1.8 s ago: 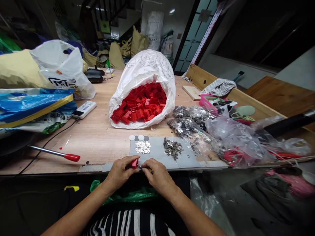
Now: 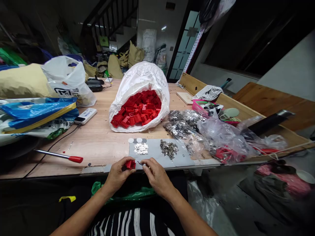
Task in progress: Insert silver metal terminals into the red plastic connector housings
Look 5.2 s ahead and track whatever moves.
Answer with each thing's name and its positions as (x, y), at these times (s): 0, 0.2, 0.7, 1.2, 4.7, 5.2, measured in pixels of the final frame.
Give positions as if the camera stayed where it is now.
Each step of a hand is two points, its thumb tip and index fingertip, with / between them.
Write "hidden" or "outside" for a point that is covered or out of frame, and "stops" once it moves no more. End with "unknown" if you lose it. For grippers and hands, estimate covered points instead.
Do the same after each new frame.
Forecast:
red plastic connector housing: (130, 165) (128, 165) (129, 171) (132, 172) hidden hidden
small yellow-handled screwdriver: (143, 165) (145, 165) (138, 170) (139, 169) hidden hidden
left hand: (135, 169)/(134, 161) (132, 167)/(130, 160) (127, 163)/(131, 165) (129, 166)/(133, 166) unknown
right hand: (145, 167)/(140, 164) (146, 169)/(141, 164) (136, 174)/(131, 164) (136, 171)/(134, 171) unknown

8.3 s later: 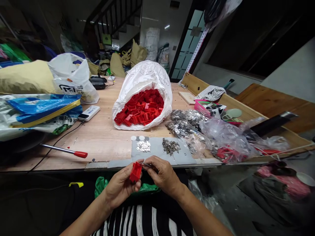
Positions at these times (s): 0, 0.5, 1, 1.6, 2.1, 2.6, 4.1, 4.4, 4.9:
red plastic connector housing: (136, 172) (138, 177) (138, 177) (140, 171) (140, 175) (131, 164) (133, 163) stops
small yellow-handled screwdriver: (149, 166) (146, 171) (151, 167) (152, 165) (151, 168) hidden (146, 157) (146, 160) (146, 165)
left hand: (134, 166)/(141, 162) (137, 170)/(143, 172) (138, 168)/(142, 161) (140, 172)/(142, 160) (140, 179)/(143, 170) (132, 166)/(132, 158) (133, 163)/(133, 153) stops
right hand: (146, 167)/(141, 165) (145, 173)/(139, 173) (143, 172)/(145, 169) (145, 167)/(149, 164) (145, 175)/(145, 168) (144, 147)/(143, 146) (140, 159)/(140, 160) (140, 163)/(140, 165) (140, 169)/(140, 170)

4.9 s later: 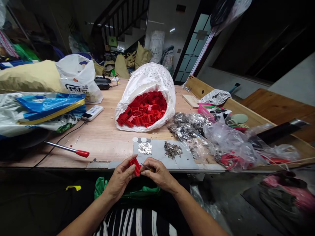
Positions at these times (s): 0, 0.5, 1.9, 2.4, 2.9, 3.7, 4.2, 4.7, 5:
red plastic connector housing: (135, 167) (136, 166) (136, 160) (134, 163) (136, 167) hidden hidden hidden hidden
left hand: (135, 164)/(136, 153) (136, 165)/(137, 154) (140, 165)/(141, 156) (135, 160)/(134, 159) (134, 161)/(137, 161) (129, 186)/(132, 187) (143, 184)/(148, 181) (146, 129)/(148, 125) (148, 128)/(151, 127)
right hand: (141, 172)/(141, 172) (143, 172)/(143, 166) (144, 166)/(141, 165) (148, 168)/(142, 162) (143, 169)/(138, 163) (173, 154)/(171, 153) (169, 154)/(169, 154) (169, 150)/(167, 151) (169, 152)/(168, 154)

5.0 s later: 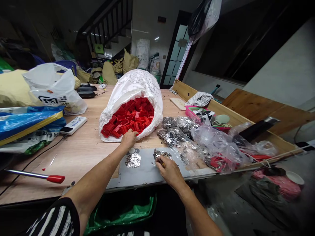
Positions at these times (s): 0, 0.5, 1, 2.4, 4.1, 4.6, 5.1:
red plastic connector housing: hidden hidden (134, 149) (129, 181) (133, 175) stops
small yellow-handled screwdriver: hidden hidden (156, 161) (144, 178) hidden hidden (146, 171)
left hand: (136, 136)/(139, 134) (135, 133)/(135, 135) (133, 152)/(132, 146) (127, 185)/(133, 180) (132, 179)/(134, 174) unknown
right hand: (158, 162)/(156, 164) (158, 163)/(156, 163) (154, 164)/(153, 164) (139, 177)/(137, 180) unknown

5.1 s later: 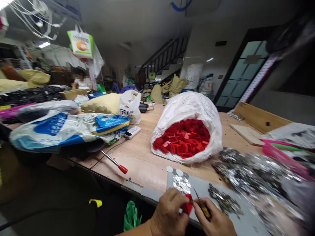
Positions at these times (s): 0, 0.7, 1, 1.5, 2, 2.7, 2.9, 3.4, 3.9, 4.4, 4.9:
red plastic connector housing: (187, 204) (183, 202) (184, 206) (183, 205) (186, 214) (186, 226) (185, 222) (181, 212) (169, 196) (169, 196) (171, 198)
small yellow-handled screwdriver: (203, 208) (202, 207) (200, 209) (206, 208) (203, 209) (203, 223) (201, 221) (201, 214) (204, 193) hidden hidden
left hand: (182, 209)/(191, 204) (179, 206)/(185, 202) (182, 208)/(188, 204) (180, 209)/(184, 205) (184, 216)/(190, 213) (185, 232)/(186, 222) (183, 228)/(182, 216) (179, 219)/(179, 208) (166, 192)/(169, 193) (165, 192)/(170, 194) (167, 191)/(167, 186)
right hand: (192, 200)/(194, 205) (197, 204)/(196, 208) (196, 207)/(195, 210) (195, 204)/(196, 207) (192, 211)/(196, 209) (196, 229)/(191, 217) (196, 226)/(192, 217) (195, 214)/(192, 212) (195, 190)/(195, 194) (184, 176)/(182, 176) (186, 176)/(185, 175)

